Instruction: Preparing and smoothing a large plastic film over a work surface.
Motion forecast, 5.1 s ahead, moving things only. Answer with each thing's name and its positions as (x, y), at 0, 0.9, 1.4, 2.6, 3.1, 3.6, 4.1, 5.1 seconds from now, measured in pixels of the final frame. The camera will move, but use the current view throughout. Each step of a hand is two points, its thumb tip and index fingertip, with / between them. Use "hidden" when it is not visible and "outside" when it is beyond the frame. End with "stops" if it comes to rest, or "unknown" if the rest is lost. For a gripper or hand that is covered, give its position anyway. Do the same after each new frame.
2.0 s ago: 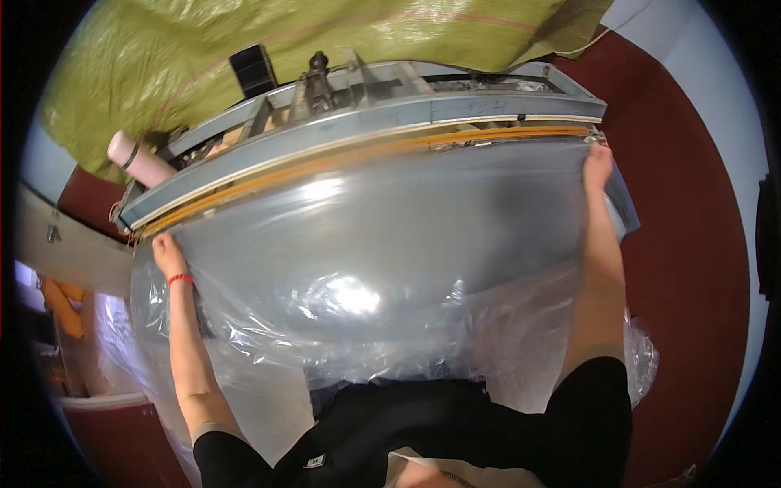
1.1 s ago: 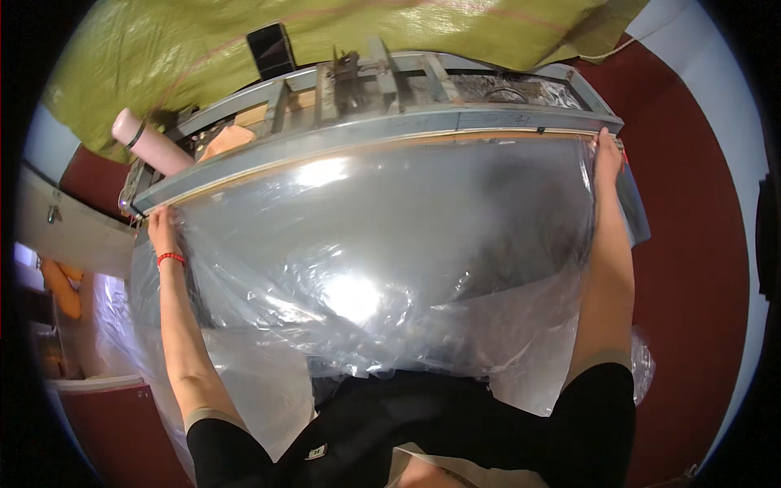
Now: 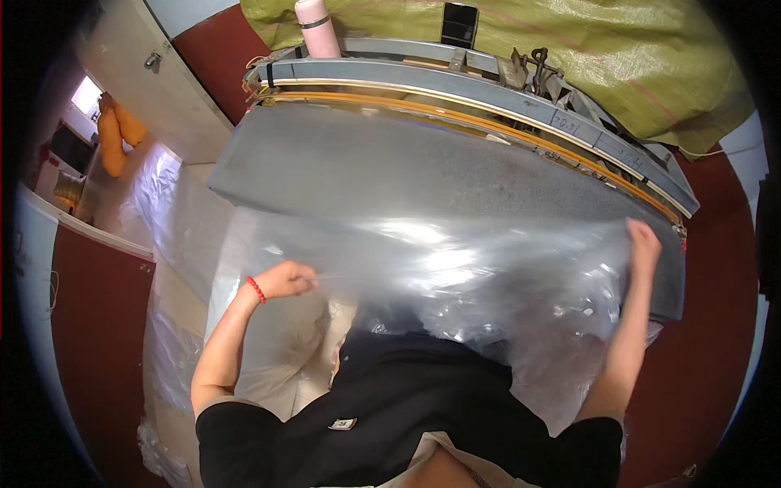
large clear plastic film: (458, 281) (479, 260) (513, 297) (532, 300) (494, 291) (457, 268) (460, 257) (467, 254)
left hand: (306, 283)/(314, 283) (249, 130)/(242, 120) (560, 349)/(580, 324) (470, 245)/(481, 238) (405, 331)/(468, 226) (333, 252)/(336, 256) (413, 159)/(407, 128) (420, 134)/(413, 129)
right hand: (632, 223)/(631, 223) (682, 293)/(684, 298) (682, 293)/(684, 296) (685, 288)/(685, 293) (684, 287)/(685, 293) (683, 286)/(684, 292) (682, 288)/(685, 292) (696, 299)/(693, 303)

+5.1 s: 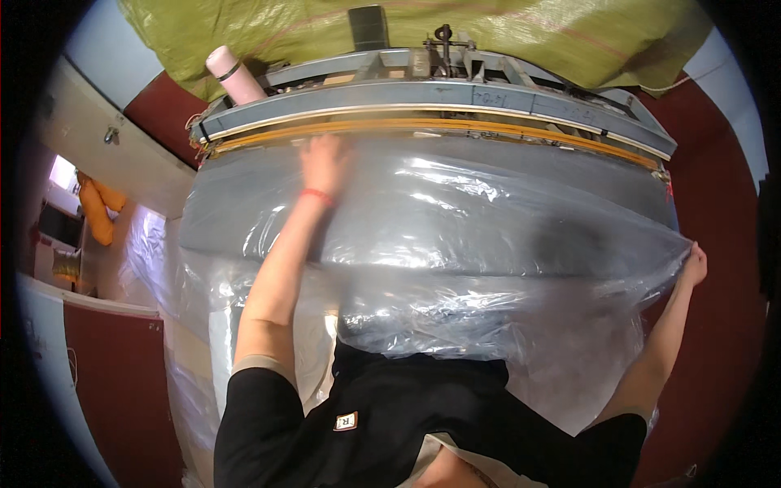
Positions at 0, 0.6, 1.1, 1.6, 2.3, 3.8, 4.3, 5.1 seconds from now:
large clear plastic film: (427, 256) (462, 242) (450, 239) (455, 259) (397, 290) (531, 291) (533, 288) (384, 275)
left hand: (349, 151)/(343, 148) (260, 135)/(260, 144) (249, 137)/(258, 138) (339, 159)/(341, 169) (365, 205)/(359, 195) (512, 234)/(516, 235) (557, 391)/(573, 386) (89, 241)/(89, 228)
right hand: (695, 242)/(693, 247) (637, 156)/(636, 162) (646, 162)/(647, 164) (696, 230)/(700, 232) (388, 205)/(381, 203) (671, 223)/(671, 232) (667, 218)/(667, 225) (669, 218)/(672, 224)

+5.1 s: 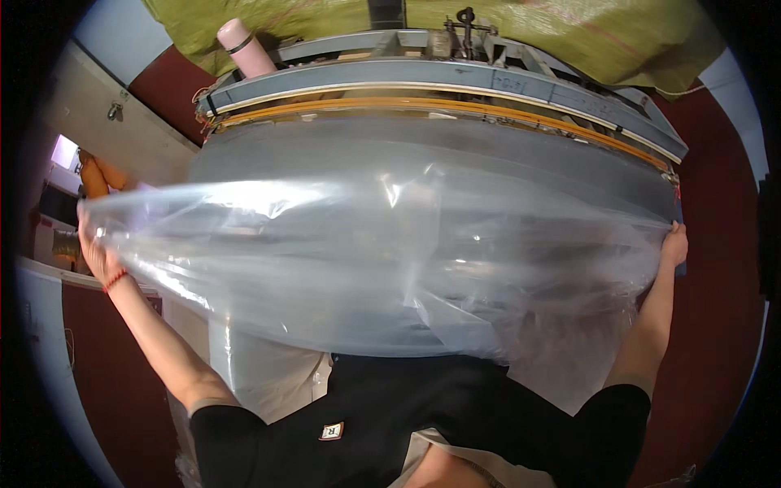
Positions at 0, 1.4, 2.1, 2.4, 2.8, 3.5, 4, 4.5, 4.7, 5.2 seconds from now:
large clear plastic film: (397, 256) (400, 259) (458, 229) (407, 243) (401, 257) (402, 263) (419, 249) (468, 222) (471, 210) (465, 222)
left hand: (85, 221)/(86, 207) (309, 158)/(304, 153) (260, 130)/(262, 137) (288, 160)/(287, 162) (289, 163)/(287, 161) (303, 178)/(298, 177) (314, 155)/(309, 154) (249, 118)/(253, 125) (253, 114)/(254, 120) (245, 117)/(248, 120)
right hand: (675, 219)/(677, 226) (710, 262)/(705, 257) (675, 190)/(671, 192) (690, 217)/(685, 216) (708, 247)/(703, 245) (710, 275)/(707, 271) (706, 271)/(702, 267) (660, 167)/(656, 172) (656, 160)/(654, 166) (667, 165)/(663, 168)

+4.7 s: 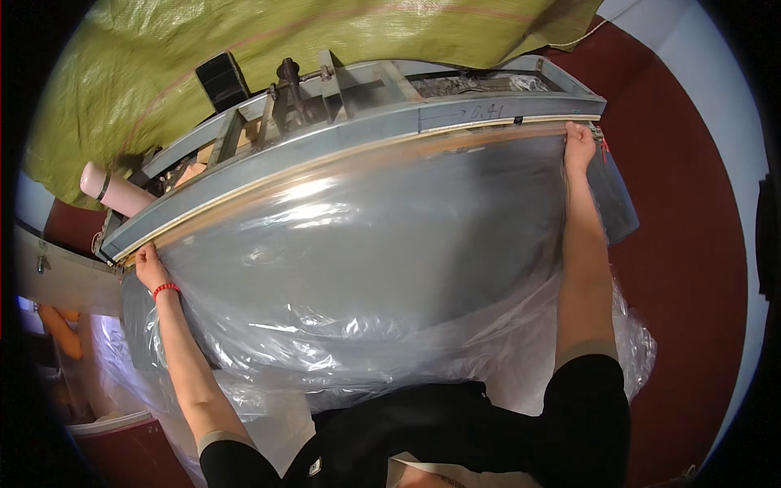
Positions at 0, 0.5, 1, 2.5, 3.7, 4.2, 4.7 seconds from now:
large clear plastic film: (378, 274) (374, 292) (344, 323) (298, 355) (309, 364) (309, 364) (304, 353)
left hand: (148, 241)/(151, 247) (143, 247)/(147, 248) (178, 293)/(177, 288) (317, 460)/(316, 453) (373, 429)/(378, 425) (353, 458)/(357, 451) (344, 448)/(348, 443)
right hand: (570, 122)/(570, 129) (584, 123)/(580, 127) (641, 170)/(649, 167) (281, 291)/(295, 282) (279, 286)/(292, 276) (275, 273)/(289, 264) (437, 393)/(447, 393)

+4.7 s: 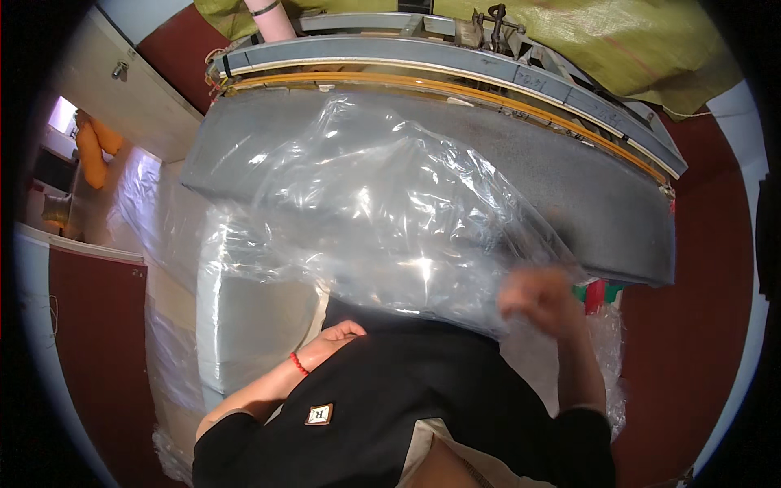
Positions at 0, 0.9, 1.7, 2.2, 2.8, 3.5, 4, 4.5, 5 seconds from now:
large clear plastic film: (390, 220) (390, 220) (390, 220) (390, 220) (390, 220) (383, 216) (393, 220) (448, 243) (439, 232)
left hand: (358, 340)/(365, 337) (327, 391)/(334, 390) (318, 368)/(328, 363) (397, 318)/(404, 310) (345, 332)/(349, 323) (316, 127)/(319, 120) (286, 145)/(275, 119) (317, 220)/(313, 207) (263, 202)/(272, 204)
right hand: (507, 299)/(513, 305) (499, 402)/(499, 401) (486, 387)/(483, 386) (495, 380)/(490, 378) (490, 377)/(483, 373) (409, 137)/(412, 126) (465, 136)/(469, 140) (590, 175)/(593, 181) (590, 175)/(592, 181)

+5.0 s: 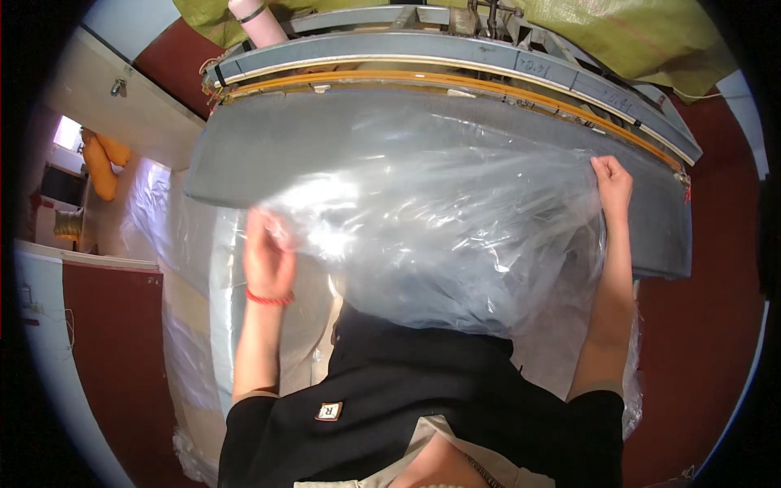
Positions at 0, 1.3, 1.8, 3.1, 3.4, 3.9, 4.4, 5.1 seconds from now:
large clear plastic film: (439, 232) (461, 221) (460, 203) (436, 236) (444, 259) (478, 253) (384, 218) (490, 245)
left hand: (256, 218)/(265, 219) (399, 104)/(394, 100) (335, 70)/(337, 75) (351, 129)/(355, 128) (393, 173)/(414, 165) (379, 284)/(389, 270) (146, 164)/(130, 168) (225, 115)/(227, 110)
right hand: (596, 160)/(599, 165) (621, 192)/(621, 198) (593, 119)/(592, 121) (580, 263)/(585, 267) (442, 155)/(450, 117) (610, 72)/(591, 76) (690, 199)/(687, 197) (679, 214)/(678, 220)

